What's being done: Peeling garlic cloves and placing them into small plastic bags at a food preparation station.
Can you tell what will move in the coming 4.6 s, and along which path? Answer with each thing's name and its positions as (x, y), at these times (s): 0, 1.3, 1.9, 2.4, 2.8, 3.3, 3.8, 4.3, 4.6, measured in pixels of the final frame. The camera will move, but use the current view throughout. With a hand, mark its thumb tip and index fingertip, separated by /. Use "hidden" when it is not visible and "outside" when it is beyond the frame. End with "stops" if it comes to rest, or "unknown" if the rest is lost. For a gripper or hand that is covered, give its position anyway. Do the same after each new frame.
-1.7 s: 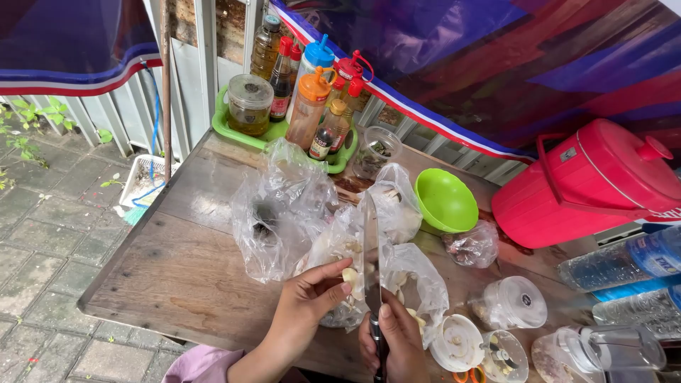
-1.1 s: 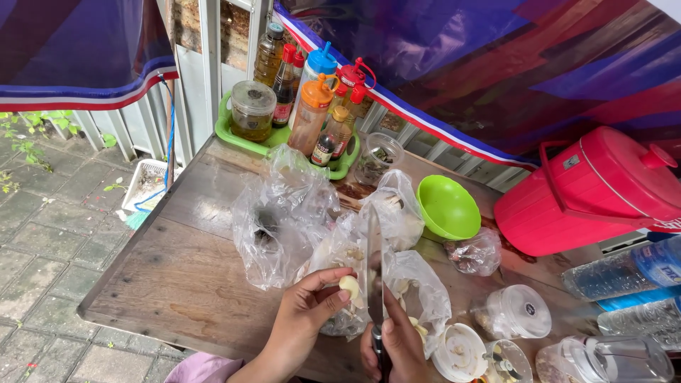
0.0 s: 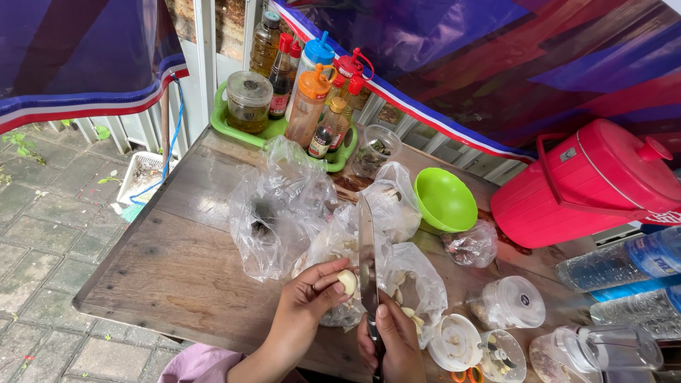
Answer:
kitchen knife with black handle: (369, 282) (372, 281) (336, 290) (341, 292) (364, 287) (339, 299) stops
garlic clove: (347, 282) (334, 266) (342, 276) (347, 279) (350, 288) (350, 285) (351, 281) (350, 292) (349, 292)
left hand: (343, 286)/(348, 262) (334, 272)/(338, 244) (342, 283)/(346, 263) (343, 290)/(345, 268) (350, 297)/(353, 275) (349, 295)/(349, 272) (343, 297)/(349, 276) (350, 304)/(348, 287) (347, 306)/(349, 284)
right hand: (380, 306)/(361, 281) (378, 281)/(397, 243) (355, 323)/(355, 272) (356, 325)/(358, 281) (382, 323)/(361, 289) (358, 330)/(362, 284) (356, 325)/(360, 285) (367, 334)/(356, 285) (366, 336)/(356, 287)

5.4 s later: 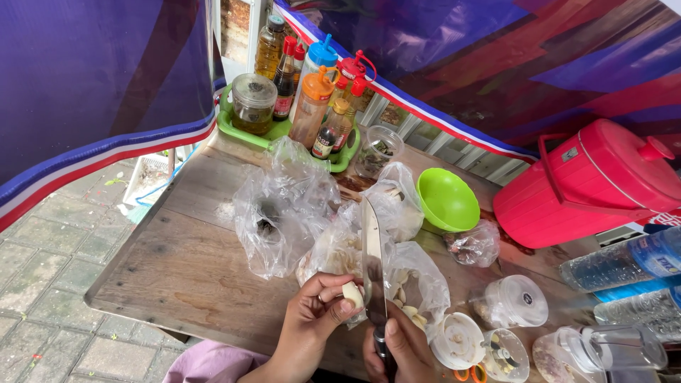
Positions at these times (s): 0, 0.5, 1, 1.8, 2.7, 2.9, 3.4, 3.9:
kitchen knife with black handle: (375, 287) (349, 296) (369, 286) (357, 281) (391, 273) (374, 259) (376, 255) (500, 346)
garlic clove: (352, 295) (352, 292) (352, 290) (354, 287) (342, 278) (329, 276) (328, 274) (420, 308)
left hand: (352, 302)/(353, 283) (351, 303)/(347, 292) (351, 297)/(355, 277) (353, 296)/(352, 274) (341, 286)/(341, 258) (325, 280)/(330, 254) (323, 279)/(331, 252) (419, 335)/(428, 320)
right hand: (389, 321)/(359, 284) (365, 334)/(365, 287) (380, 319)/(359, 291) (372, 321)/(363, 280) (400, 289)/(375, 287) (381, 265)/(364, 251) (382, 261)/(380, 236) (501, 382)/(485, 348)

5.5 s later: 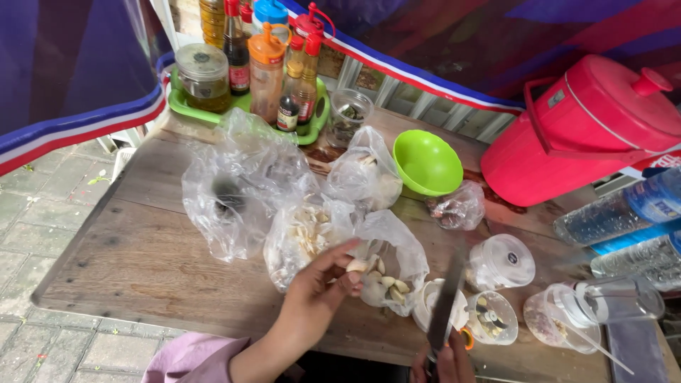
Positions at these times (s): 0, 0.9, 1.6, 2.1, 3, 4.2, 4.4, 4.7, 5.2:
kitchen knife with black handle: (443, 314) (315, 240) (328, 236) (332, 231) (334, 231) (325, 209) (329, 222) (303, 231) (319, 231)
garlic clove: (358, 266) (323, 237) (312, 239) (313, 245) (320, 243) (293, 233) (298, 233) (303, 236) (302, 237)
left hand: (357, 279)/(359, 243) (316, 249)/(331, 233) (312, 242)/(315, 232) (315, 250)/(317, 238) (317, 235)/(325, 222) (296, 244)/(297, 228) (301, 246)/(298, 229) (313, 250)/(304, 234) (306, 246)/(306, 226)
right hand: (446, 347)/(429, 324) (334, 266)/(333, 235) (336, 265)/(334, 236) (342, 261)/(331, 246) (347, 255)/(333, 254) (334, 227)/(342, 199) (336, 235)/(329, 213) (317, 255)/(310, 227) (331, 254)/(315, 231)

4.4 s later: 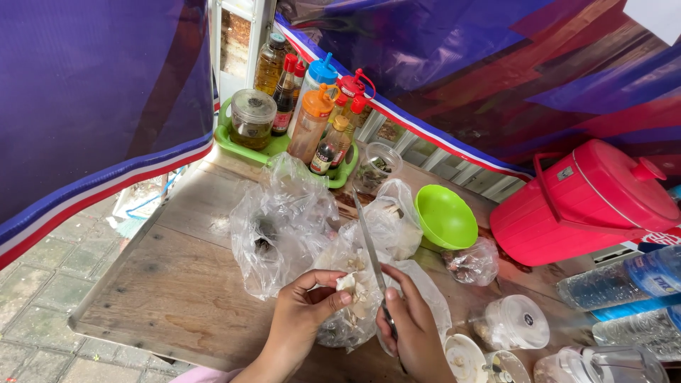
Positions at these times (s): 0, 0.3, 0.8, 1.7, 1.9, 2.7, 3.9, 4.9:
kitchen knife with black handle: (379, 277) (357, 283) (370, 284) (376, 276) (378, 276) (395, 285) (376, 279) (353, 315)
garlic clove: (346, 283) (352, 287) (352, 289) (352, 287) (348, 285) (317, 270) (329, 276) (361, 304)
left hand: (350, 297)/(346, 279) (361, 302)/(353, 285) (355, 297)/(357, 278) (351, 289)/(359, 276) (347, 287)/(354, 274) (309, 274)/(318, 260) (328, 284)/(329, 260) (353, 315)/(360, 293)
right hand: (388, 290)/(377, 267) (373, 309)/(360, 279) (385, 310)/(364, 283) (390, 299)/(368, 282) (391, 300)/(372, 282) (406, 298)/(381, 283) (384, 284)/(374, 269) (372, 358)/(373, 305)

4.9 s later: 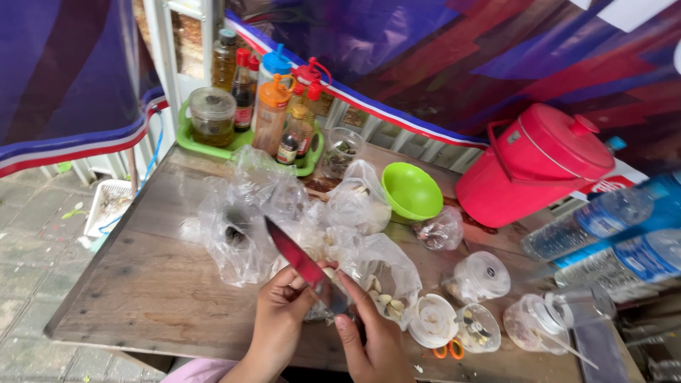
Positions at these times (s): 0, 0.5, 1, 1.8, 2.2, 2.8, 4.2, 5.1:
kitchen knife with black handle: (321, 282) (322, 291) (316, 304) (350, 303) (332, 307) (326, 310) (342, 310) (351, 314)
garlic clove: (329, 272) (321, 283) (313, 293) (321, 301) (323, 300) (327, 299) (330, 308) (327, 313)
left hand: (323, 283)/(327, 263) (320, 297)/(325, 274) (311, 307)/(311, 277) (320, 307)/(320, 290) (323, 310)/(321, 292) (322, 311)/(320, 286) (325, 324)/(322, 309) (324, 321)/(324, 303)
right hand: (341, 316)/(340, 272) (346, 329)/(337, 285) (339, 341)/(334, 293) (364, 318)/(338, 332) (351, 340)/(343, 299) (343, 343)/(344, 300) (363, 341)/(349, 301) (367, 333)/(336, 312)

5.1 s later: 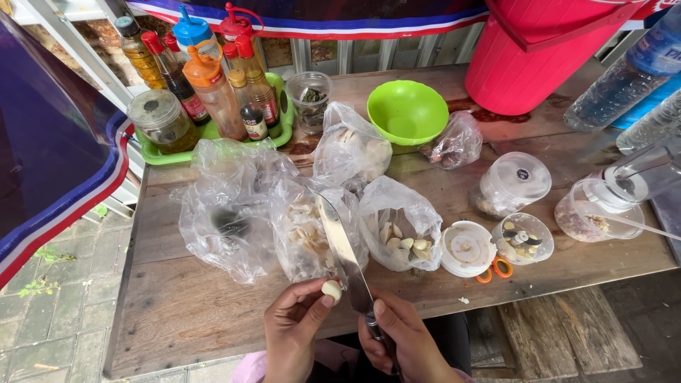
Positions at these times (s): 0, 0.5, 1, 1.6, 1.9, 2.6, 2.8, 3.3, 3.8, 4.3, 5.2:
kitchen knife with black handle: (356, 285) (329, 297) (325, 285) (325, 236) (313, 223) (314, 229) (310, 231) (312, 229) (367, 230) (531, 294) (541, 304)
garlic clove: (332, 290) (332, 287) (322, 287) (311, 286) (306, 286) (306, 288) (306, 287) (308, 287) (314, 289) hidden hidden
left hand: (332, 299)/(326, 281) (330, 303)/(327, 293) (327, 300)/(320, 287) (307, 296)/(305, 274) (301, 297)/(300, 275) (302, 297)/(301, 276) (302, 296)/(301, 275) (303, 295)/(302, 274) (311, 300)/(306, 282) (412, 253)/(412, 255) (405, 267)/(388, 254)
right hand: (376, 302)/(343, 285) (353, 327)/(337, 280) (353, 319)/(343, 282) (337, 247)/(328, 216) (325, 246)/(322, 218) (321, 249)/(334, 226) (318, 251)/(332, 232) (320, 251)/(340, 239) (378, 260)/(391, 218) (536, 322)/(540, 287) (546, 327)/(543, 298)

